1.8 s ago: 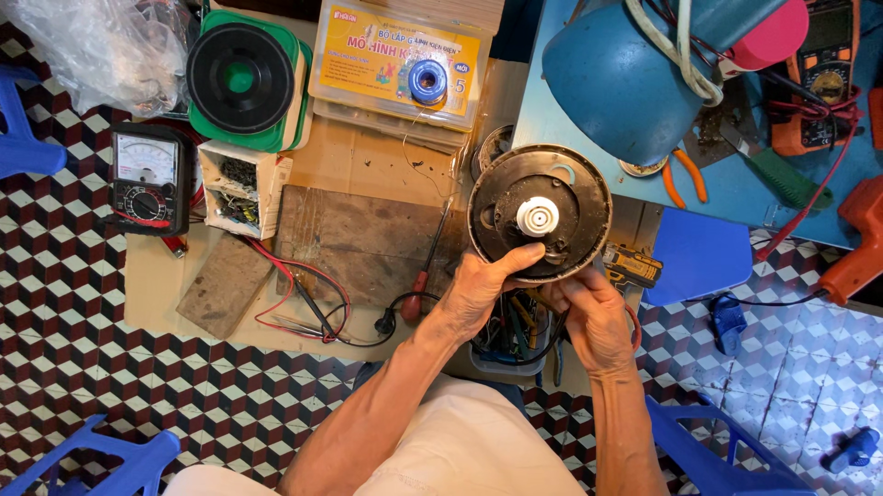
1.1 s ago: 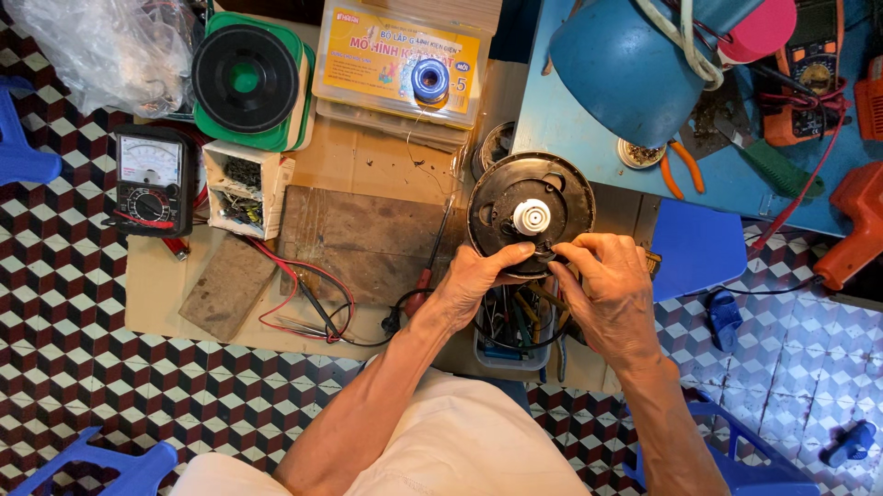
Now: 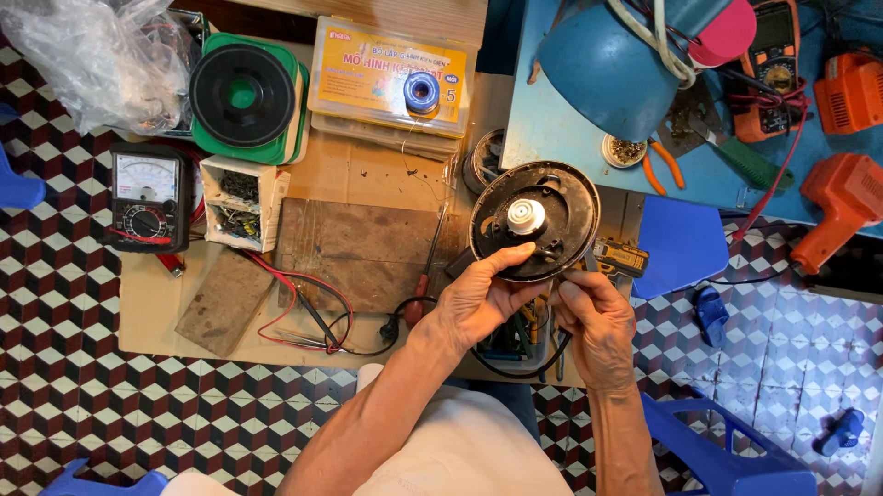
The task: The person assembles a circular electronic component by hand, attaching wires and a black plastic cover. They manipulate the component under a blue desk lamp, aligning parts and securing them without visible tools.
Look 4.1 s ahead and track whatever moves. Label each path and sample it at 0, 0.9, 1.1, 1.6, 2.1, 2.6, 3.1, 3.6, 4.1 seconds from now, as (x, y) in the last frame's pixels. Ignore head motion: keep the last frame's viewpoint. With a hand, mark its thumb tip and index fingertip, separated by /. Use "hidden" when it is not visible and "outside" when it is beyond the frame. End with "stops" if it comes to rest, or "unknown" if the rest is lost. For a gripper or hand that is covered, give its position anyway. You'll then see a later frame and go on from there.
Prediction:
round black kettle base with white connector: (534, 220) (549, 228) (540, 209) (515, 163) (535, 160) (534, 160) (535, 154) (538, 154) (542, 155)
black power cord with plug: (535, 372) (542, 377) (535, 365) (539, 315) (551, 306) (552, 322) (552, 313) stops
left hand: (523, 248)/(536, 244) (546, 265)/(559, 253) (542, 249)/(551, 238) (520, 199)/(525, 183) (534, 196)/(541, 178) (533, 192)/(545, 186) (531, 191)/(546, 184) (537, 190)/(549, 186) (542, 190)/(552, 180)
right hand: (571, 288)/(563, 276) (593, 285)/(586, 281) (591, 255)/(580, 255) (545, 196)/(540, 180) (554, 193)/(556, 167) (563, 182)/(559, 170) (567, 182)/(563, 174) (568, 181)/(566, 186) (571, 175)/(569, 179)

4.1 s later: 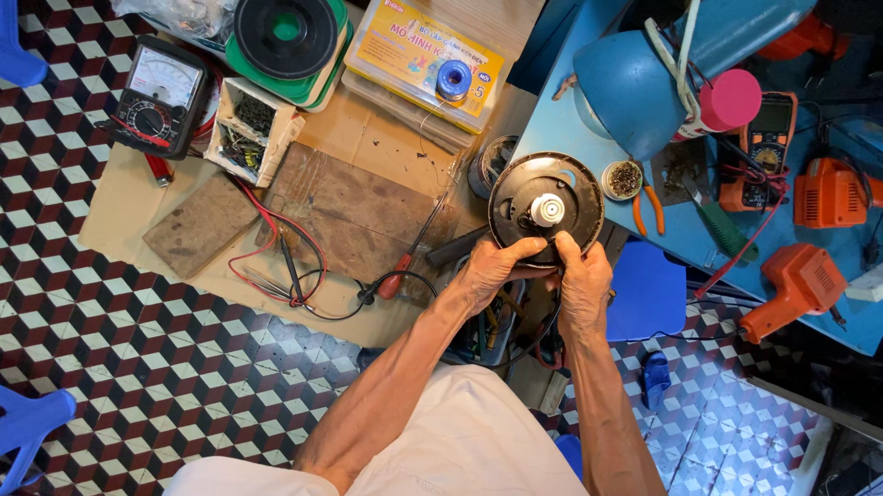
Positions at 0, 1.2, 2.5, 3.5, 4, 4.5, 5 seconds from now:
round black kettle base with white connector: (546, 209) (530, 207) (536, 210) (529, 205) (529, 207) (546, 218) (556, 224)
black power cord with plug: (519, 357) (520, 330) (507, 347) (505, 355) (502, 357) (505, 361) (512, 358)
left hand: (538, 239)/(547, 235) (527, 231)/(534, 226) (539, 240)/(537, 223) (535, 233)/(536, 221) (533, 236)/(530, 219) (543, 247)/(546, 230) (544, 254)/(548, 240)
right hand: (566, 234)/(562, 238) (558, 264)/(554, 257) (561, 247)/(563, 236) (547, 257)/(551, 233) (546, 266)/(549, 238) (568, 250)/(559, 246) (565, 256)/(562, 241)

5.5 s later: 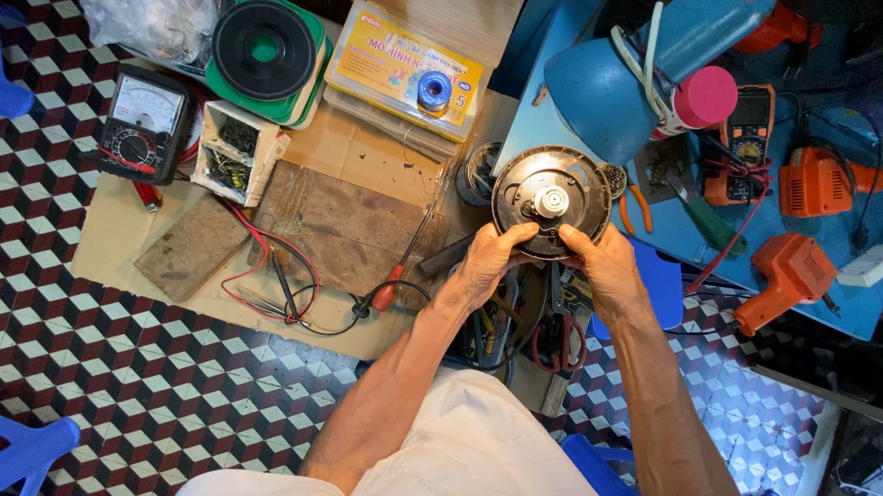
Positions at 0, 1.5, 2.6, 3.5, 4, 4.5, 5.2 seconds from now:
round black kettle base with white connector: (550, 201) (536, 187) (462, 192) (361, 215) outside outside (392, 186)
black power cord with plug: (506, 360) (512, 345) (507, 333) (473, 342) (282, 168) (338, 180) (426, 330)
left hand: (531, 223)/(543, 221) (538, 218)/(536, 208) (461, 205)/(466, 203) (397, 255)/(405, 243) outside outside (378, 235)/(389, 241)
right hand: (567, 229)/(567, 212) (557, 221)/(560, 198) (521, 236)/(507, 237) (458, 283)/(444, 277) (371, 267)/(358, 263) (477, 342)/(463, 348) (526, 364)/(529, 357)

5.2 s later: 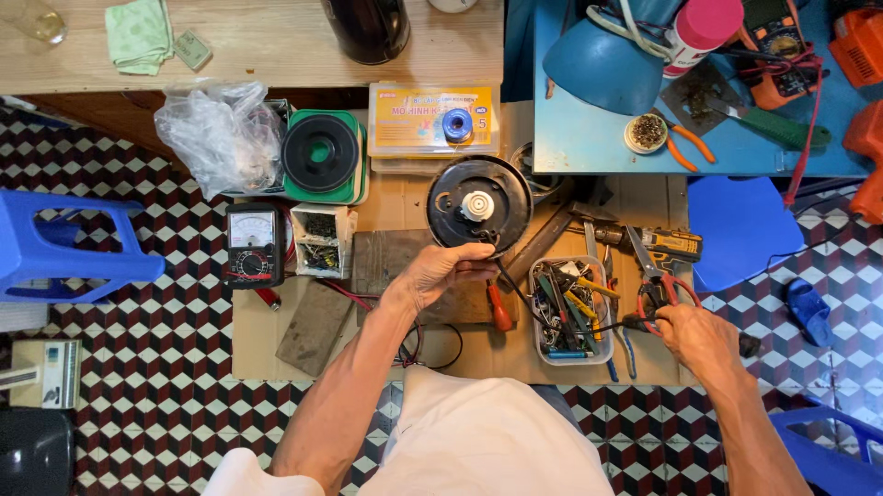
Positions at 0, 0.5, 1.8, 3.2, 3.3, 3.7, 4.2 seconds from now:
round black kettle base with white connector: (477, 207) (548, 231) (553, 236) (438, 291) (434, 291) (487, 249) (428, 286)
black power cord with plug: (549, 324) (586, 361) (584, 355) (560, 313) (556, 306) (548, 363) (498, 347)
left hand: (481, 249)/(491, 251) (535, 266)/(539, 271) (549, 229)/(545, 224) (387, 296)/(410, 288) (385, 299)/(406, 288) (436, 251)/(462, 245) (379, 298)/(402, 285)
right hand: (661, 324)/(661, 317) (599, 230)/(576, 228) (586, 237)/(576, 228) (542, 241)/(527, 251) (563, 236)/(553, 232) (561, 238)/(561, 217) (381, 202)/(390, 190)

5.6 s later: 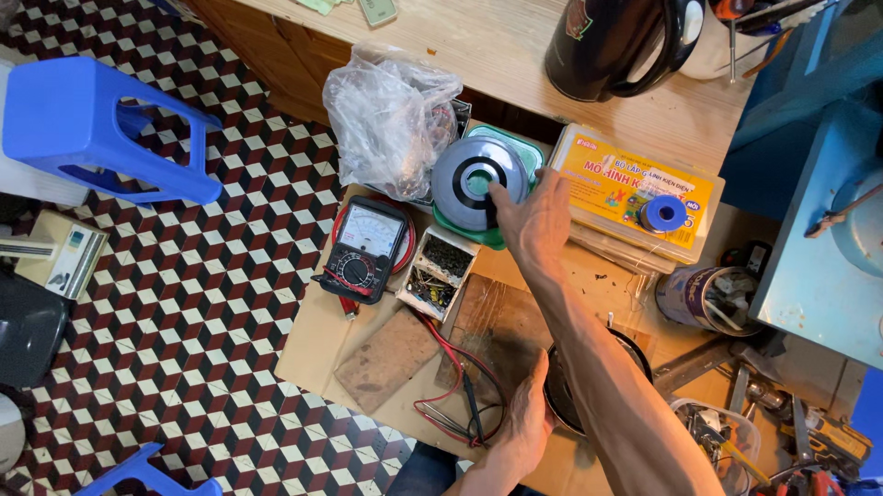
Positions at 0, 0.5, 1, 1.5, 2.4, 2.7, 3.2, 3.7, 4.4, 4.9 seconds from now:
round black kettle base with white connector: (586, 383) (602, 390) (703, 456) (712, 454) outside (769, 419) (734, 384) (738, 408) (752, 436) (774, 456)
black plastic disc cover with center hole: (479, 183) (547, 238) outside outside outside outside outside outside (798, 463) (835, 488)
left hand: (533, 363)/(557, 362) (548, 368)/(556, 371) (641, 404)/(664, 417) (667, 404)/(681, 424) (750, 439)/(761, 475) (745, 344)/(731, 361) (697, 322)/(706, 344) (705, 374)/(731, 383) (685, 391)/(712, 398) (724, 401)/(729, 394)
right hand: (493, 191)/(540, 178) (559, 238)/(600, 210) outside outside outside outside outside outside outside (874, 480)/(824, 432)

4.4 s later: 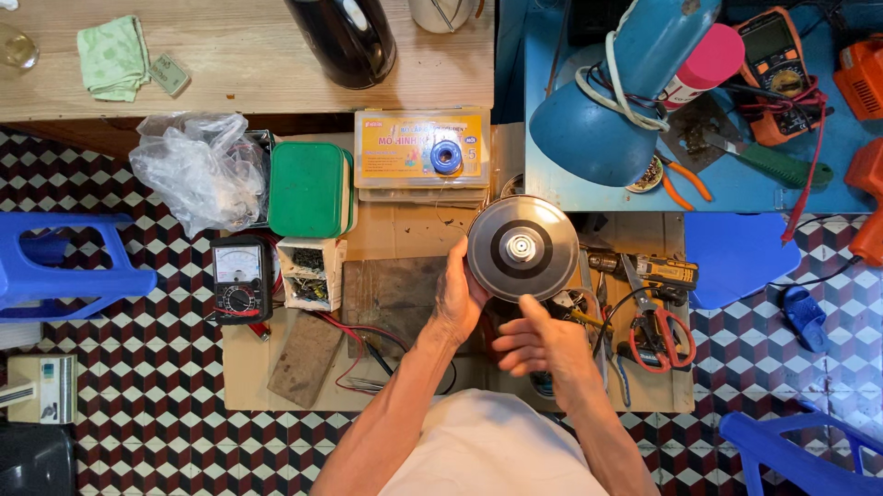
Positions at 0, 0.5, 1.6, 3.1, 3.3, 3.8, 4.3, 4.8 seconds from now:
black plastic disc cover with center hole: (521, 248) (535, 253) (541, 249) (533, 253) (531, 249) (527, 251) (527, 254) (517, 251)
black power cord with plug: (604, 324) (534, 366) (580, 346) stops
left hand: (460, 239)/(488, 235) (475, 232)/(501, 227) (545, 313)/(499, 208) (493, 235)/(505, 236) (491, 232)/(505, 234) (519, 247)/(503, 231) (529, 254)/(514, 239) (511, 253)/(506, 245)
right hand: (537, 301)/(515, 325) (593, 236)/(570, 221) (597, 231)/(566, 221) (592, 236)/(566, 229) (589, 236)/(562, 220) (560, 250)/(551, 229) (551, 254)/(553, 230) (558, 263)/(565, 238)

